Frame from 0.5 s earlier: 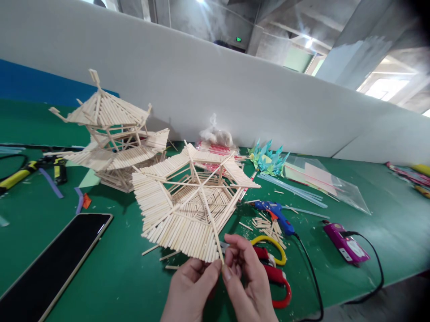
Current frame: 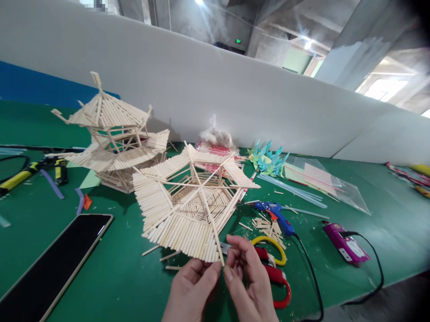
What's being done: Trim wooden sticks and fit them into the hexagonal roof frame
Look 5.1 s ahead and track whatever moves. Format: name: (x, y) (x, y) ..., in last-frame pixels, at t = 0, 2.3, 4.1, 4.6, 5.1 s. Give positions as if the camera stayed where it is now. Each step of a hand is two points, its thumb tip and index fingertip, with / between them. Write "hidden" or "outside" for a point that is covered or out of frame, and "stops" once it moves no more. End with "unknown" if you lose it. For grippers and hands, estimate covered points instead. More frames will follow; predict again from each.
thin wooden stick: (151, 250) (151, 250) (230, 318) (225, 296) (221, 279)
left hand: (224, 261)/(221, 259) (143, 250)/(144, 250) unknown
right hand: (227, 264)/(229, 240) (251, 259)/(252, 247) (228, 281)/(222, 287) (236, 248)/(230, 240) (231, 242)/(221, 246)

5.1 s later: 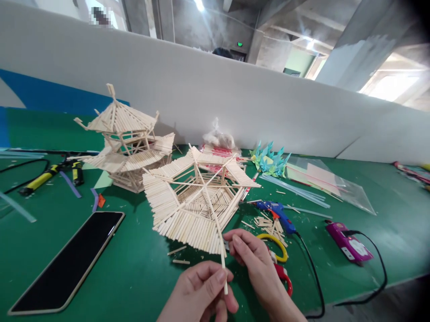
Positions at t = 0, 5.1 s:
right hand: (233, 235)/(224, 240) (277, 204)/(274, 204)

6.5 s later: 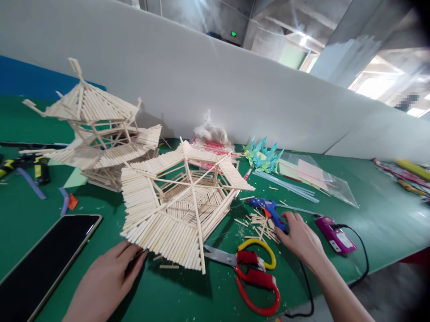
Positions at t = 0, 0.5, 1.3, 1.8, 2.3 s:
right hand: (278, 224)/(279, 217) (283, 223)/(282, 221) (285, 231)/(281, 233) (276, 225)/(274, 228) (269, 224)/(273, 224)

